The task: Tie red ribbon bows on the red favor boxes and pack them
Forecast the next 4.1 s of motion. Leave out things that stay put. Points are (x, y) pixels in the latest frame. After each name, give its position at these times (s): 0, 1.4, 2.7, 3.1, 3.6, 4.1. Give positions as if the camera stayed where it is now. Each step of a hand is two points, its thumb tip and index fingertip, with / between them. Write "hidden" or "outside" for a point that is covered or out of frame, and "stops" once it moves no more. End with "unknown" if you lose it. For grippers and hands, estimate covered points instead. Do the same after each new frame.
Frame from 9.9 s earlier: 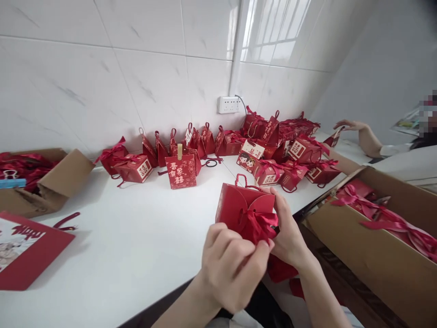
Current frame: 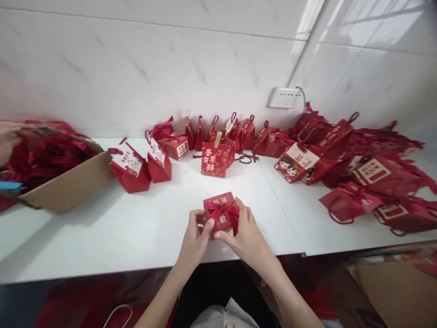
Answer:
red favor box with gold characters, gold cord handles and red ribbon: (221, 214) (216, 230) (228, 229) (226, 228) (226, 237) (226, 231)
left hand: (210, 216)/(207, 216) (187, 219)/(186, 234) (138, 222)/(134, 241) (183, 184)/(183, 203) (184, 208)/(182, 219) (223, 227)/(224, 223)
right hand: (217, 227)/(234, 198) (239, 213)/(248, 228) (309, 204)/(318, 222) (247, 155)/(250, 174) (238, 212)/(237, 216) (233, 228)/(226, 230)

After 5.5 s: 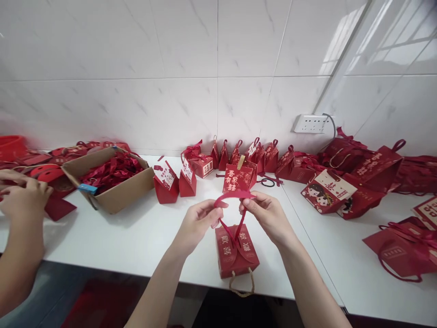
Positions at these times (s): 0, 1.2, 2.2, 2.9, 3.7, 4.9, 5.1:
red favor box with gold characters, gold cord handles and red ribbon: (236, 250) (234, 239) (237, 240) (236, 246) (237, 250) stops
left hand: (222, 208)/(226, 207) (184, 197)/(191, 206) (224, 228)/(214, 240) (219, 235)/(207, 248) (217, 251)/(224, 250) (228, 241)/(229, 250) (227, 251)/(214, 255)
right hand: (241, 199)/(242, 206) (289, 198)/(288, 202) (248, 237)/(257, 248) (255, 242)/(263, 254) (242, 241)/(234, 238) stops

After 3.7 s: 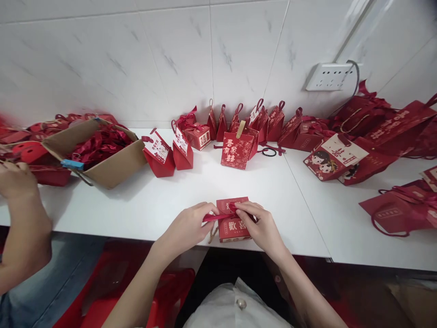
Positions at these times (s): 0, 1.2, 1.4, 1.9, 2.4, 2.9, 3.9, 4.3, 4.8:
left hand: (213, 219)/(221, 218) (224, 210)/(226, 219) (223, 219)/(210, 224) (234, 196)/(237, 204) (229, 207)/(234, 209) (230, 209)/(232, 215) (231, 205)/(231, 210) stops

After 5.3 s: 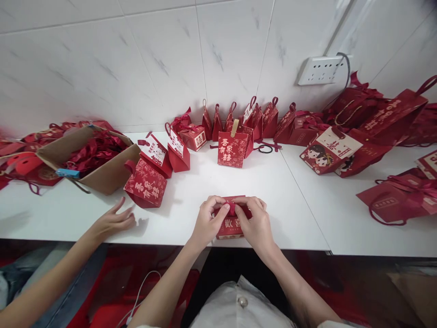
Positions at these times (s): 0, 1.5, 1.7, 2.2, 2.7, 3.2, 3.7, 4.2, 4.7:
left hand: (228, 204)/(228, 208) (224, 210)/(222, 212) (223, 211)/(222, 214) (215, 216)/(217, 219) (221, 209)/(218, 224) (224, 225)/(225, 226) (213, 218)/(216, 221) (219, 220)/(214, 223) (226, 227)/(230, 226)
right hand: (237, 205)/(232, 203) (238, 212)/(236, 215) (240, 212)/(239, 217) (253, 213)/(254, 222) (245, 210)/(257, 231) (242, 218)/(248, 225) (248, 213)/(251, 220) (244, 210)/(251, 220) (218, 212)/(219, 215)

